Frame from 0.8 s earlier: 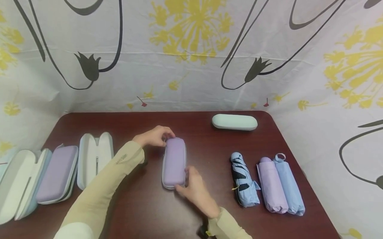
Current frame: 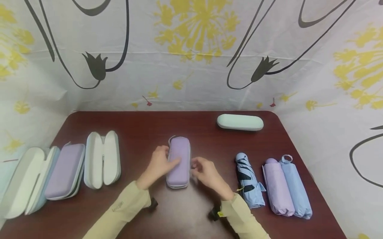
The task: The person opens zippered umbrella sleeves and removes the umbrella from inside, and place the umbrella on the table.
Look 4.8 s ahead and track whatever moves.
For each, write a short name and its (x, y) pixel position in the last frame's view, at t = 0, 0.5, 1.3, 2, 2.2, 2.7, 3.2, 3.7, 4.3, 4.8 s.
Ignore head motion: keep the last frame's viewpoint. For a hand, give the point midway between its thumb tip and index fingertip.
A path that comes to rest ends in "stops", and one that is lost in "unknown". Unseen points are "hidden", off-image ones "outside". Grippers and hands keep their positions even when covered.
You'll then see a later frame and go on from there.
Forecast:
purple zippered case: (179, 162) (180, 162) (173, 162) (167, 161) (166, 161) (167, 161) (166, 160) (159, 157) (145, 151) (138, 148)
purple folded umbrella with black pattern: hidden hidden (180, 163) (178, 163) (178, 162) (179, 162) (180, 159) (204, 162) (226, 173) (239, 176)
blue folded umbrella with black pattern: (250, 181) (250, 181) (250, 181) (250, 181) (250, 181) (250, 181) (250, 181) (250, 181) (250, 181) (265, 185)
open light blue case with white lining: (102, 159) (102, 159) (102, 159) (102, 159) (102, 159) (102, 159) (102, 159) (102, 159) (98, 160) (94, 159)
left hand: (177, 153) (184, 162) (171, 158) (166, 159) (165, 159) (166, 161) (165, 161) (152, 156) (139, 150) (131, 147)
right hand: (195, 166) (198, 164) (190, 153) (183, 151) (182, 153) (180, 151) (185, 147) (210, 150) (233, 161) (244, 165)

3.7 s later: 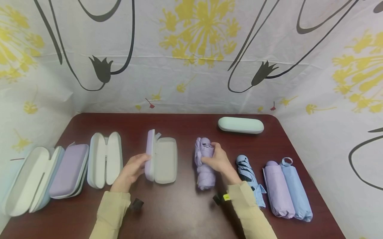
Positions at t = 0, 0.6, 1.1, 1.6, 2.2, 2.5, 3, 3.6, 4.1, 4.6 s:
purple zippered case: (160, 158) (147, 152) (141, 148) (134, 146) (136, 145) stops
purple folded umbrella with black pattern: (205, 163) (227, 174) (239, 178) stops
blue folded umbrella with black pattern: (250, 182) (250, 182) (266, 186) stops
open light blue case with white lining: (105, 159) (101, 160) (98, 158) (94, 157) (98, 158) stops
left hand: (154, 157) (141, 151) (134, 148) (129, 147) (133, 146) (134, 145) (149, 133) (197, 120) (213, 119) (224, 120)
right hand: (211, 151) (234, 163) (245, 166) (244, 167) (244, 166) (244, 166) (254, 149) (266, 126) stops

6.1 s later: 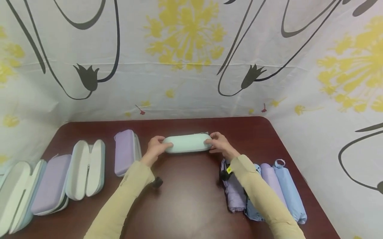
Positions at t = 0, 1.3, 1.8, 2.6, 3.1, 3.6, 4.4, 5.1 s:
mint green zippered case: (187, 143) (180, 168) stops
left hand: (172, 142) (168, 167) (168, 169) (168, 169) (169, 169) (168, 168) (169, 168) (170, 171)
right hand: (211, 139) (205, 158) (198, 156) (202, 156) (204, 158) (210, 165) (211, 174) (196, 178)

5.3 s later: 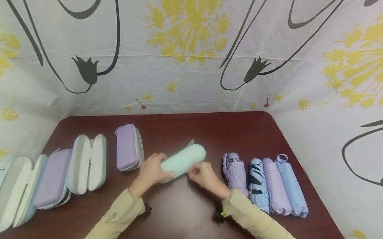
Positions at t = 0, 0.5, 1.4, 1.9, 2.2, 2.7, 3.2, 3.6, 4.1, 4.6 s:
left hand: (173, 167) (173, 170) (176, 170) (177, 168) (178, 167) (176, 146) (181, 149) (176, 153) (174, 156) (174, 156)
right hand: (194, 175) (191, 173) (193, 174) (192, 177) (194, 178) (197, 178) (198, 178) (199, 176) (206, 179) (212, 182)

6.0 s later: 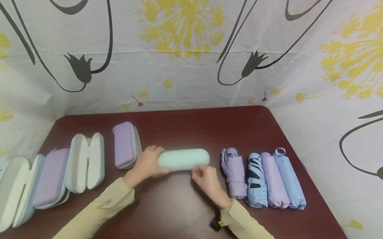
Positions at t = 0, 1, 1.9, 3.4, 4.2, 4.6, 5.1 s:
left hand: (170, 161) (165, 163) (165, 164) (176, 144) (181, 140) (177, 144) (180, 157)
right hand: (197, 173) (188, 175) (182, 176) (201, 177) (195, 180) (202, 164) (196, 162)

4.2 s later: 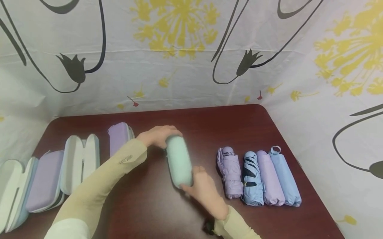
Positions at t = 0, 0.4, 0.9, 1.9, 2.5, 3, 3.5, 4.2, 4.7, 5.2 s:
mint green zippered case: (179, 162) (180, 160) (178, 161) (170, 162) (168, 162) (169, 162) (170, 161) (170, 161) (171, 161) (163, 158)
mint green folded umbrella: hidden hidden hidden hidden (177, 164) (177, 164) (180, 163) (182, 162) (183, 163) (198, 159)
left hand: (177, 140) (173, 144) (176, 157) (171, 159) (170, 159) (167, 159) (168, 159) (169, 159) (169, 159) (157, 154)
right hand: (191, 180) (198, 163) (193, 161) (181, 164) (184, 164) (190, 165) (184, 159) (184, 162) (188, 159) (203, 155)

